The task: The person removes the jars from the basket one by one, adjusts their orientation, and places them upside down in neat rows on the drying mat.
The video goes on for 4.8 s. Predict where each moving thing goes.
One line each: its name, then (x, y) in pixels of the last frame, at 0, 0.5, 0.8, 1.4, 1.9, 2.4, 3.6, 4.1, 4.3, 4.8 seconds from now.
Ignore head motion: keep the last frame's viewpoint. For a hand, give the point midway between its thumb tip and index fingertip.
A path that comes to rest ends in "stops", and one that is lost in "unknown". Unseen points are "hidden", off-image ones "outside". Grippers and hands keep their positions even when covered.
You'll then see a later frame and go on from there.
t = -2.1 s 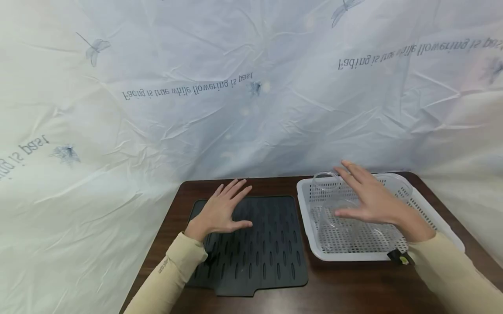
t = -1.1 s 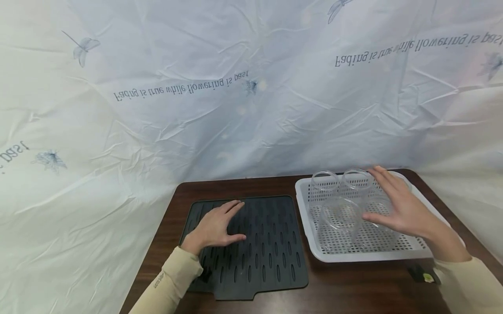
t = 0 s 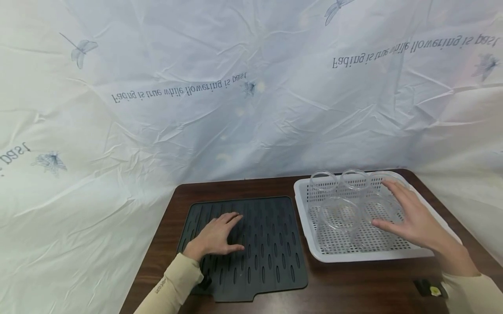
clear plastic jar: (376, 221) (376, 221) (376, 221) (376, 221) (376, 221) (376, 221) (380, 223) (382, 222) (383, 221) (386, 220)
left hand: (244, 234) (244, 235) (244, 237) (244, 239) (244, 242) stops
right hand: (382, 202) (384, 204) (386, 206) (387, 209) (389, 213) (390, 215) (388, 223) (393, 221) (394, 220) (397, 215)

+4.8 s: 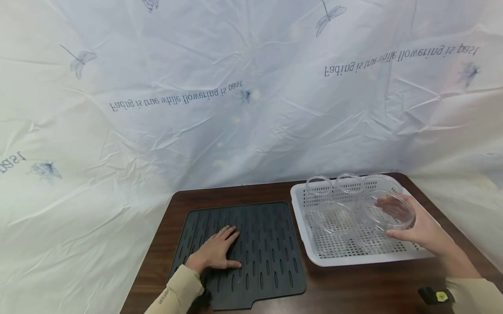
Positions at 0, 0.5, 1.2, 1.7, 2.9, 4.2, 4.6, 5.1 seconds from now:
clear plastic jar: (380, 221) (383, 219) (384, 212) (379, 202) (341, 187) (304, 197) (297, 200) (291, 204)
right hand: (391, 216) (391, 210) (385, 200) (378, 192) (336, 185) (294, 199) (286, 202) (279, 207)

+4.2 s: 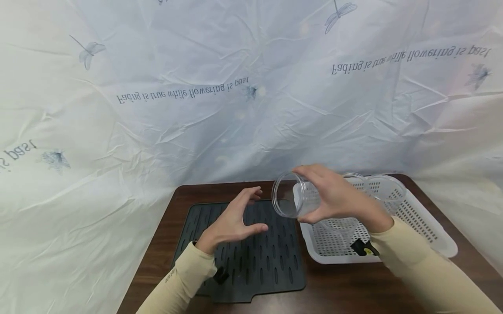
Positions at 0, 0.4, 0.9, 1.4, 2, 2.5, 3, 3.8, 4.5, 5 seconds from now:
clear plastic jar: (308, 195) (302, 198) (295, 202) (291, 203) (287, 204) (286, 203) (286, 202) (287, 202) stops
left hand: (267, 207) (269, 206) (270, 206) (272, 204) (273, 203) (272, 202) (269, 201) (267, 199) stops
right hand: (298, 197) (290, 200) (283, 204) (279, 207) (275, 210) (274, 210) (274, 209) (289, 186) (309, 177) (314, 177)

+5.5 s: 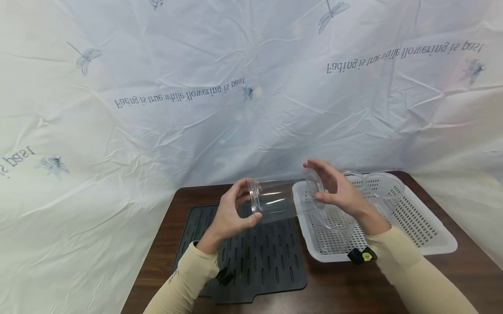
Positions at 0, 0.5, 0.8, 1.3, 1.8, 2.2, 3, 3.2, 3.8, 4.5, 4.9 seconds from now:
clear plastic jar: (284, 197) (284, 197) (284, 197) (286, 197) (286, 198) (286, 198) (282, 186) (281, 183) (278, 180) (275, 191) (273, 197)
left hand: (261, 195) (260, 196) (260, 196) (261, 197) (261, 197) (260, 196) (248, 207) (246, 210) (238, 224) (228, 243) (226, 248)
right hand: (313, 178) (315, 183) (314, 186) (313, 188) (312, 189) (312, 187) (310, 171) (308, 169) (297, 166) (282, 177) (276, 183)

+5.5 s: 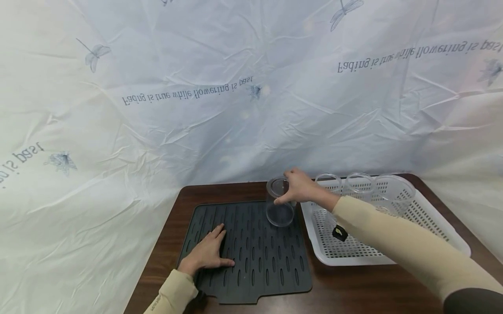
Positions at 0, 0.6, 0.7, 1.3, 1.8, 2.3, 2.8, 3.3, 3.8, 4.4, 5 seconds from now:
right hand: (281, 188) (279, 190) (279, 189) (287, 173) (307, 163) (338, 170) (357, 191) (365, 201) (367, 209) (360, 213) (355, 218)

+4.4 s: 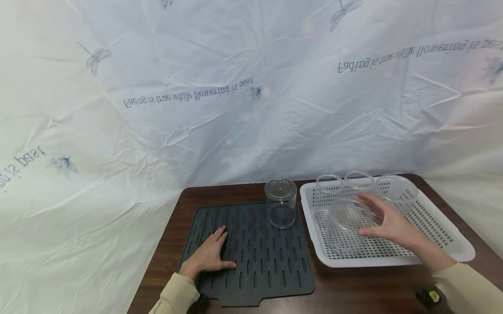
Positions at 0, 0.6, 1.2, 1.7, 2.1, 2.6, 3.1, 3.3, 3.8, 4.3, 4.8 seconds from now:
clear plastic jar: (347, 227) (346, 226) (348, 227) (348, 227) (353, 223) (358, 220) (362, 215) (359, 212) (349, 202) (333, 193) (322, 188)
left hand: (233, 250) (233, 250) (233, 250) (232, 250) (232, 250) (235, 243) (243, 227) (246, 223) (251, 213) (263, 200) (272, 191)
right hand: (362, 214) (357, 219) (354, 221) (354, 220) (358, 217) (362, 212) (361, 204) (358, 201) (345, 193) (323, 185) (311, 184)

